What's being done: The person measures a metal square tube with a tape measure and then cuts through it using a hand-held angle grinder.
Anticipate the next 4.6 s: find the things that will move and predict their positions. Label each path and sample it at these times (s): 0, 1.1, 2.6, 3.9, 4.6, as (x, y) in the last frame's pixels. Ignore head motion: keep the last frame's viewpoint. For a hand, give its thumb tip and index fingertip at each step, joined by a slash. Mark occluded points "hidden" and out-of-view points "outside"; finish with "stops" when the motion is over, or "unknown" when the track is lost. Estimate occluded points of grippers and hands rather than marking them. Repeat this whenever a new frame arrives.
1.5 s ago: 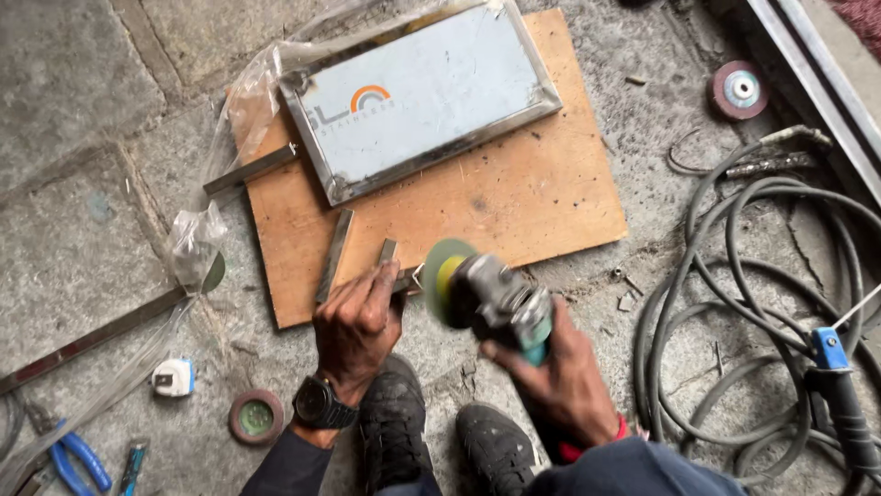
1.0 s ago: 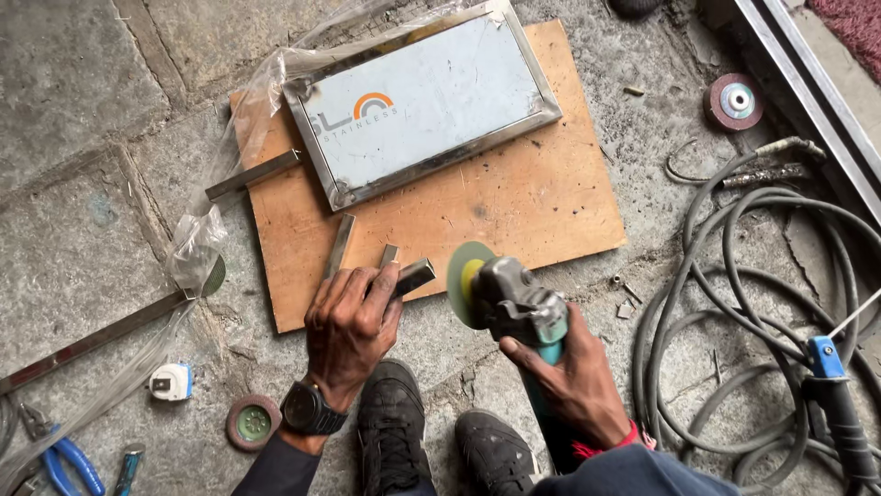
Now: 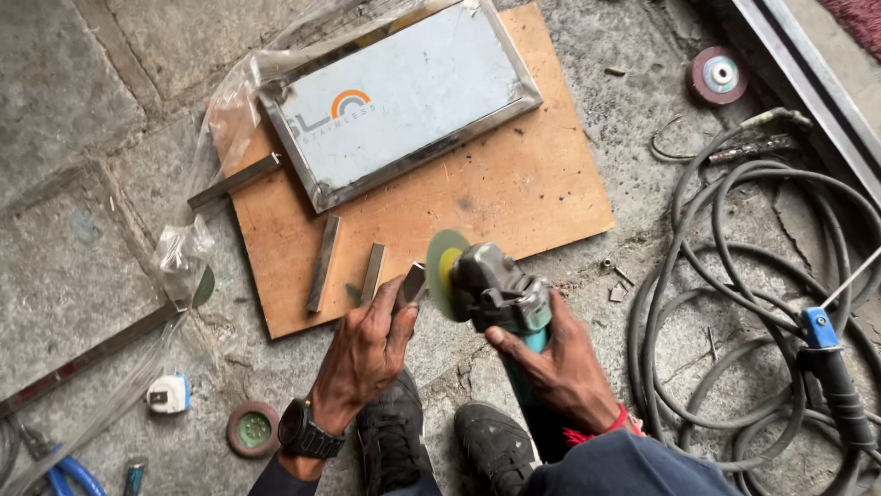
teal angle grinder: (515, 306) (527, 306) (505, 330) (527, 321) (532, 314)
short square metal tube: (406, 293) (272, 274) stops
short square metal tube: (324, 263) (366, 248) (361, 266) stops
short square metal tube: (372, 274) (372, 274) (407, 292) (424, 293) (417, 335)
left hand: (409, 308)/(405, 280) (375, 279)/(364, 266) (392, 299)/(406, 266) (421, 311)/(414, 279) (408, 307)/(430, 301)
right hand: (495, 333)/(520, 307) (510, 324)/(531, 310) (487, 364)/(526, 326) (506, 350)/(543, 328) (511, 330)/(535, 316)

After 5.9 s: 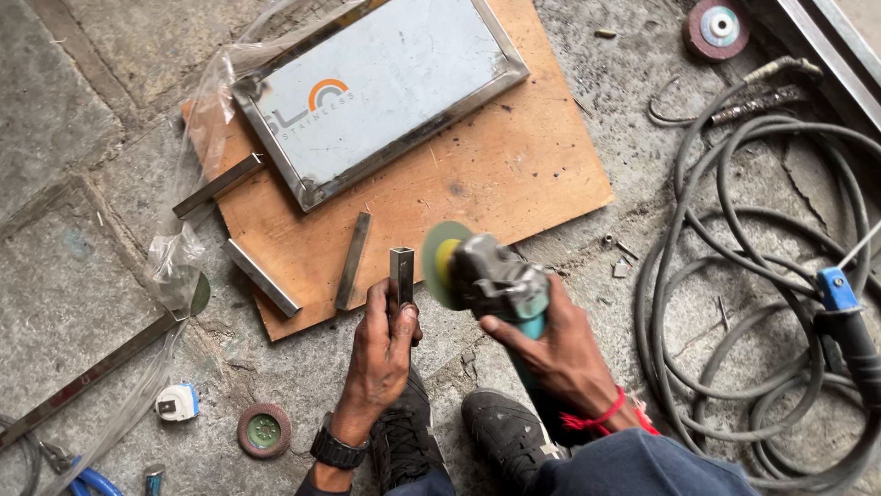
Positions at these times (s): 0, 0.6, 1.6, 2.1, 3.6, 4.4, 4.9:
teal angle grinder: (509, 298) (502, 295) (509, 291) (527, 289) (534, 292) stops
short square metal tube: (263, 277) (263, 277) (263, 277) (263, 277) (263, 277) (263, 277) (283, 289)
short square metal tube: (352, 260) (352, 260) (352, 260) (352, 260) (330, 309) (311, 342) (258, 386)
short square metal tube: (401, 287) (403, 298) (401, 330) (296, 370) stops
left hand: (409, 307)/(407, 286) (412, 320)/(414, 315) (395, 321)/(421, 319) (326, 281)/(351, 264) (383, 335)/(383, 309) (379, 340)/(379, 315) (293, 294)/(300, 274)
right hand: (488, 322)/(522, 289) (484, 324)/(514, 297) (492, 315)/(515, 284) (509, 305)/(532, 297) (516, 311)/(539, 301) (528, 308)/(550, 298) (521, 311)/(543, 300)

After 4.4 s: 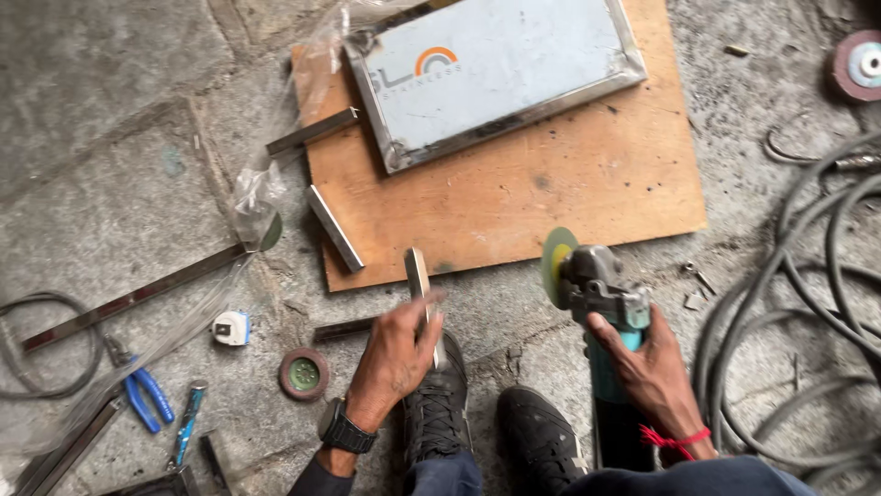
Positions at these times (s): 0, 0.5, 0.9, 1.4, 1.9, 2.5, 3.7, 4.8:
teal angle grinder: (608, 306) (600, 308) (599, 309) (594, 313) (565, 308) (555, 309) (565, 304) (582, 304)
short square metal tube: (336, 229) (359, 247) (410, 266) (405, 256) (458, 282) (458, 289) (458, 298) (340, 308)
short square metal tube: (424, 303) (388, 335) stops
left hand: (439, 318)/(441, 294) (360, 255)/(371, 236) (381, 238)/(387, 241) (385, 285)/(380, 270) (457, 307)/(448, 287) (452, 312)/(455, 306) (441, 312)/(465, 312) (306, 94)/(295, 107)
right hand: (596, 322)/(616, 316) (585, 323)/(606, 318) (583, 326)/(604, 321) (580, 328)/(602, 323) (542, 334)/(575, 307) (539, 337)/(567, 308) (543, 323)/(569, 306) (568, 320)/(590, 320)

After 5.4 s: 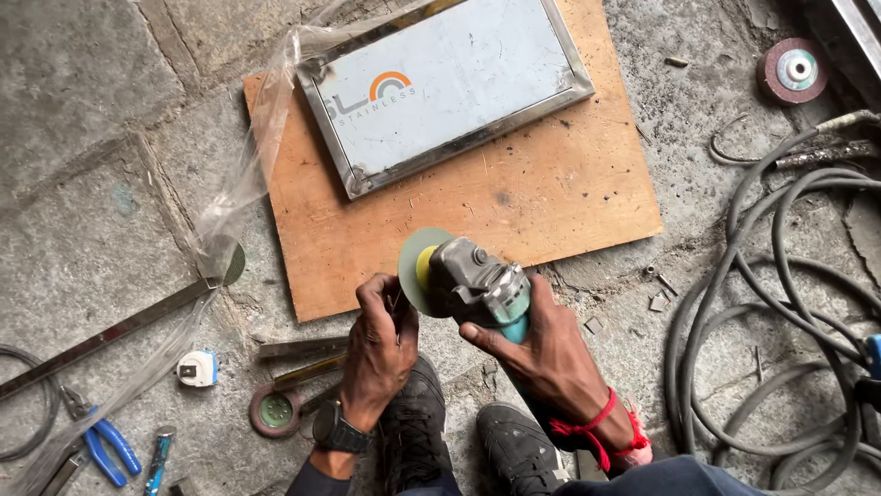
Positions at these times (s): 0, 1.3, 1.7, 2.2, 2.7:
teal angle grinder: (493, 298) (519, 300) (524, 301) (528, 303) (546, 299)
short square metal tube: (396, 300) (411, 295) (409, 305) (375, 308) (361, 293)
left hand: (410, 306)/(390, 285) (411, 315)/(412, 297) (402, 316)/(412, 293) (349, 284)/(374, 263) (330, 278)/(343, 271)
right hand: (474, 332)/(513, 293) (497, 326)/(528, 307) (499, 326)/(529, 303) (511, 325)/(536, 310) (533, 314)/(547, 300)

